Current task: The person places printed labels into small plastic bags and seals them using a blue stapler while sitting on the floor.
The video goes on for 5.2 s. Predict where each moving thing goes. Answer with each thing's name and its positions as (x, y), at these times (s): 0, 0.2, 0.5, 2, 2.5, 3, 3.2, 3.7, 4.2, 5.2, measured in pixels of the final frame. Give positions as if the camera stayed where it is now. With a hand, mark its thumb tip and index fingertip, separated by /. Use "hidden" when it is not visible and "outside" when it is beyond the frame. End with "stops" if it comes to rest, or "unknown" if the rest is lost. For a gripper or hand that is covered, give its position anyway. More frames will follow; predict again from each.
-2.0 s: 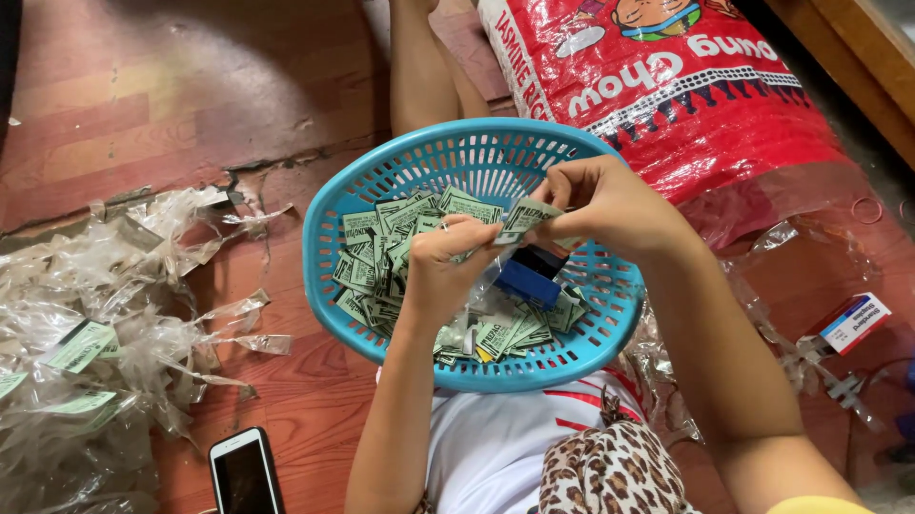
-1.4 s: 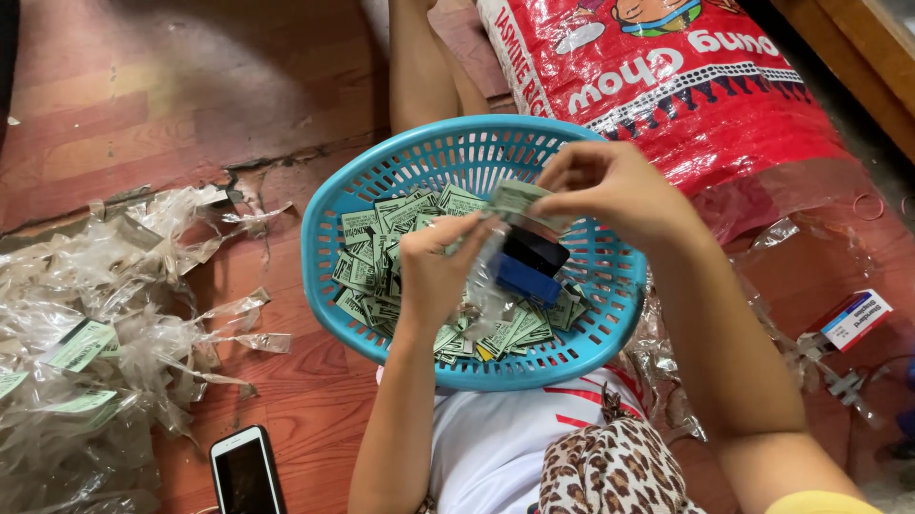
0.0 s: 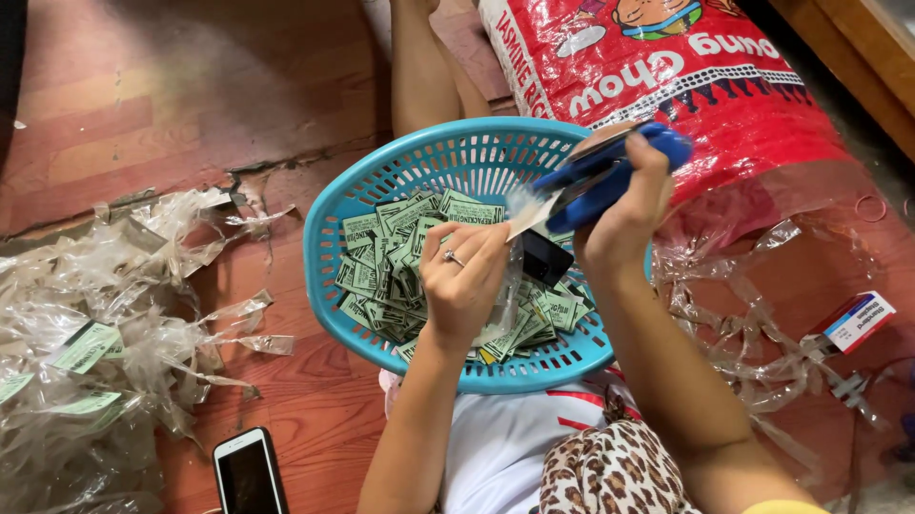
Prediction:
blue stapler: (612, 174) (577, 192) (580, 196) (504, 284) stops
green printed label with plastic bags attached: (530, 213) (542, 216) (536, 240) (424, 177) stops
bunch of clear plastic bags: hidden hidden hidden (675, 319) (830, 271) (841, 272) (774, 256) (660, 227) (712, 271) (550, 251)
left hand: (506, 229)/(513, 227) (518, 231)/(524, 234) (533, 247)/(525, 250) (396, 226)/(337, 216) (509, 242)/(519, 236) (603, 308)/(603, 305) (639, 285)/(647, 285) (621, 151)/(649, 180) (685, 303)/(694, 263) (568, 228)/(569, 228)
right hand: (638, 136)/(606, 147) (638, 128)/(566, 164) (644, 128)/(573, 182) (634, 304)/(667, 290) (828, 267)/(812, 265) (881, 273)/(900, 255) (814, 267)/(783, 267) (717, 301)/(693, 276) (775, 258)/(751, 264) (674, 280)/(660, 301)

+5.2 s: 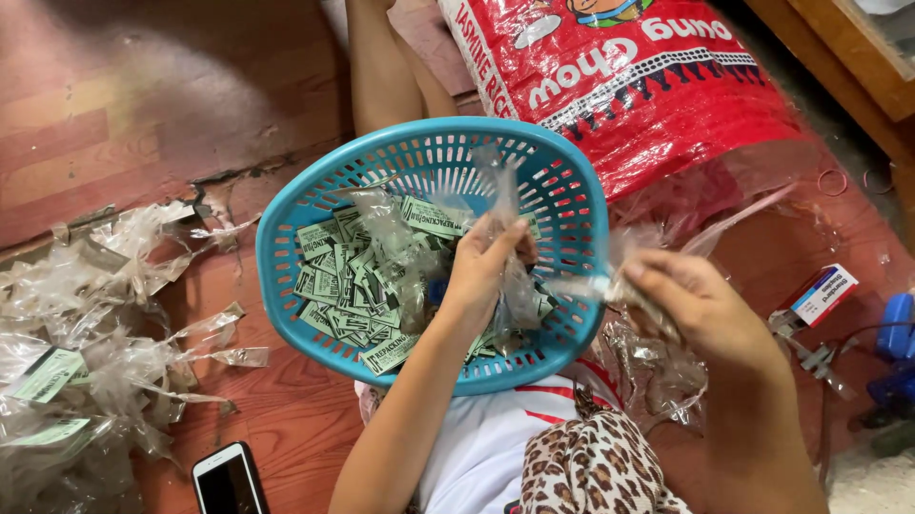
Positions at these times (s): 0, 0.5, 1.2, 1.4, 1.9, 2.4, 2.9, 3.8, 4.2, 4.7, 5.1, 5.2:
green printed label with plastic bags attached: (366, 190) (366, 190) (366, 190) (366, 190) (366, 190) (366, 190) (366, 190) (366, 190) (384, 179) (422, 217) (439, 205) (447, 187)
bunch of clear plastic bags: (512, 250) (573, 270) (545, 265) (546, 258) (530, 255) (535, 243) (538, 258) (501, 267) (436, 272) (352, 277) (404, 213) (424, 212)
left hand: (527, 225)/(530, 226) (592, 297)/(588, 318) (577, 284)/(588, 267) (571, 267)/(578, 237) (537, 234)/(558, 238) (518, 239)/(548, 230) (525, 231)/(555, 229) (496, 223)/(525, 224) (421, 241)/(450, 256) (303, 242)/(339, 253) (393, 159)/(425, 175) (428, 169)/(456, 191)
right hand: (632, 273)/(620, 294) (723, 204)/(703, 216) (610, 209)/(597, 183) (570, 205)/(566, 177) (558, 239)/(570, 221) (552, 218)/(574, 203) (556, 209)/(578, 176) (478, 201)/(492, 180) (403, 156)/(420, 188) (455, 192)/(452, 177) (474, 185)/(463, 169) (470, 175)/(462, 155)

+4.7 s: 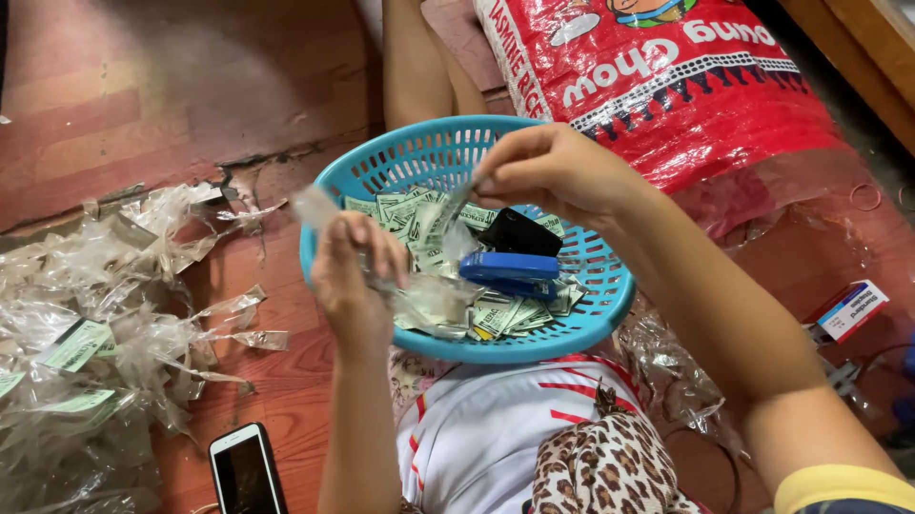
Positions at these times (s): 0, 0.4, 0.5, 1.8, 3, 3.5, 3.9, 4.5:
blue stapler: (510, 271) (510, 271) (510, 271) (510, 271) (552, 185) (561, 160) (557, 155) (482, 268)
green printed label with plastic bags attached: (452, 208) (475, 197) (482, 179) (503, 163) (434, 158) (515, 195) (499, 213) (393, 182)
bunch of clear plastic bags: (379, 264) (434, 204) (454, 204) (466, 276) hidden hidden hidden hidden
left hand: (334, 227)/(368, 240) (428, 149)/(457, 167) (461, 161)/(487, 185) (483, 200)/(512, 194) (425, 184)/(428, 191) (493, 212)/(495, 205) (506, 222)/(488, 247) (405, 212)/(423, 224)
right hand: (484, 186)/(482, 171) (507, 179)/(497, 162) (503, 169)/(496, 149) (505, 181)/(564, 166) (526, 213)/(555, 167) (625, 89)/(537, 137) (606, 84)/(541, 136) (458, 283)/(473, 259)

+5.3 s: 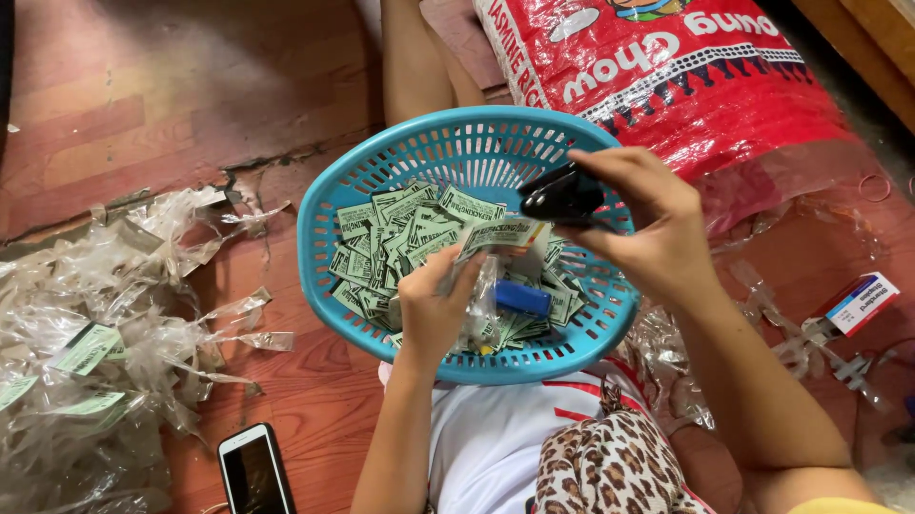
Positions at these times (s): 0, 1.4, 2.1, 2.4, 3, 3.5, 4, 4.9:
black hole punch: (563, 194) (526, 244) (553, 256) stops
green printed label with plastic bags attached: (503, 236) (387, 203) (430, 162) stops
bunch of clear plastic bags: hidden hidden hidden hidden (861, 228) (685, 187) (507, 244) (512, 208)
left hand: (483, 257)/(473, 252) (396, 233)/(357, 225) (370, 254)/(352, 260) (403, 258)/(402, 268) (445, 249)/(460, 259) (647, 284)/(649, 245) (528, 212)/(540, 259) (555, 231)/(551, 223)
right hand: (554, 234)/(575, 155) (532, 226)/(532, 200) (708, 259)/(728, 264) (670, 219)/(711, 221) (847, 209)/(830, 222) (684, 180)/(659, 217) outside/(857, 141) (705, 210)/(714, 210)

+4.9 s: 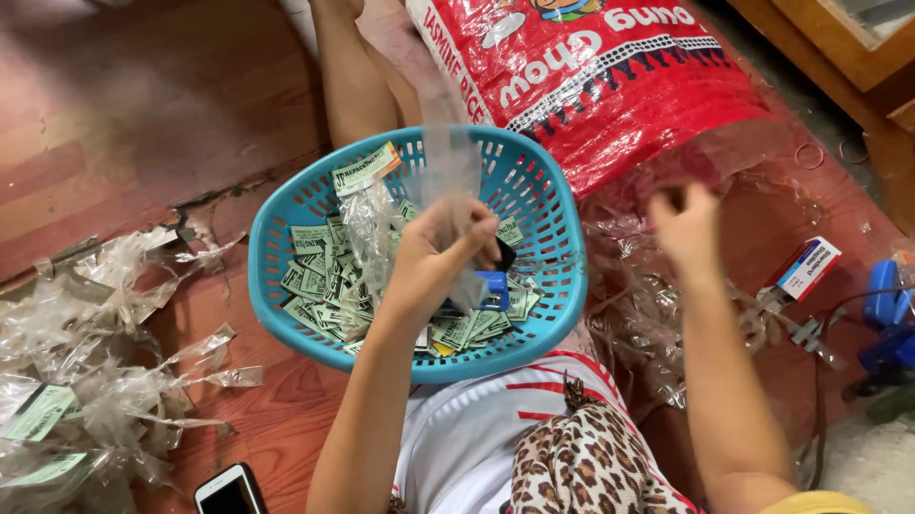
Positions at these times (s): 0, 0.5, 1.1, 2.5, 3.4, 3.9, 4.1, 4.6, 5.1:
green printed label with plastic bags attached: (366, 170) (366, 170) (366, 170) (366, 170) (366, 170) (378, 194) (450, 238) (349, 188) (371, 186)
bunch of clear plastic bags: (450, 207) (456, 251) (460, 259) (482, 262) (446, 274) (244, 269) (247, 239) (394, 302) (384, 289)
left hand: (494, 224)/(491, 217) (468, 225)/(487, 217) (443, 212)/(478, 226) (462, 238)/(503, 232) (439, 236)/(457, 226) (206, 235)/(222, 211) (211, 198)/(222, 177) (295, 239)/(384, 188) (394, 236)/(396, 200)
right hand: (648, 188)/(656, 188) (731, 197)/(727, 216) (506, 307)/(519, 334) (493, 255)/(504, 232) (402, 152)/(417, 162) (410, 199)/(433, 176) (465, 249)/(490, 221) (371, 189)/(420, 177) (393, 187)/(429, 149)

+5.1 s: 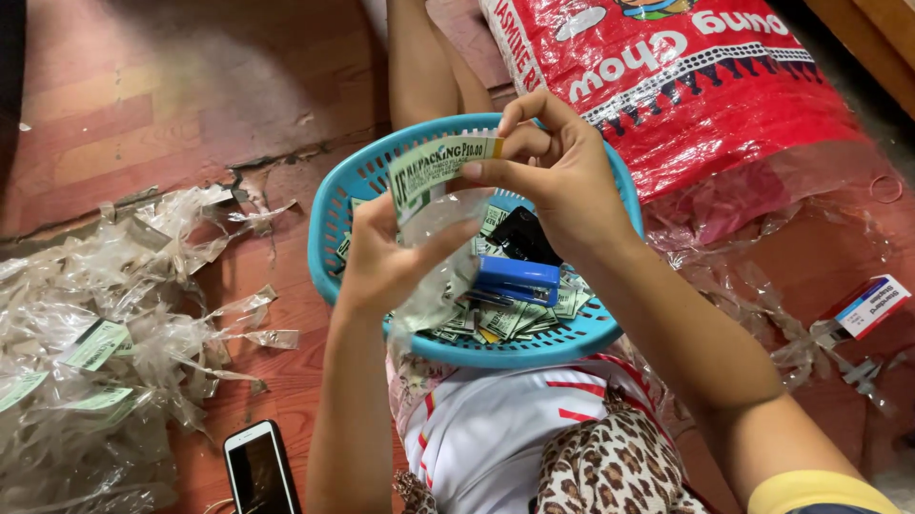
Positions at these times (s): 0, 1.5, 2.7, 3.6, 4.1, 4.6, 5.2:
blue stapler: (515, 280) (583, 188) (593, 198) (492, 274) (508, 260) stops
green printed label with plastic bags attached: (442, 167) (539, 213) (533, 241) (251, 234) hidden hidden hidden
bunch of clear plastic bags: (436, 271) (504, 268) (518, 293) (366, 286) hidden hidden hidden
bunch of clear plastic bags: hidden hidden hidden hidden (664, 293) (655, 292) (686, 167)
left hand: (454, 220)/(457, 185) (496, 258)/(499, 274) (523, 265)/(501, 310) (448, 289)/(462, 273) unknown
right hand: (464, 171)/(505, 137) (635, 138)/(547, 179) (616, 167)/(542, 199) (489, 286)/(491, 263) (689, 292)/(681, 273) (652, 306)/(654, 289) (718, 183)/(677, 166)

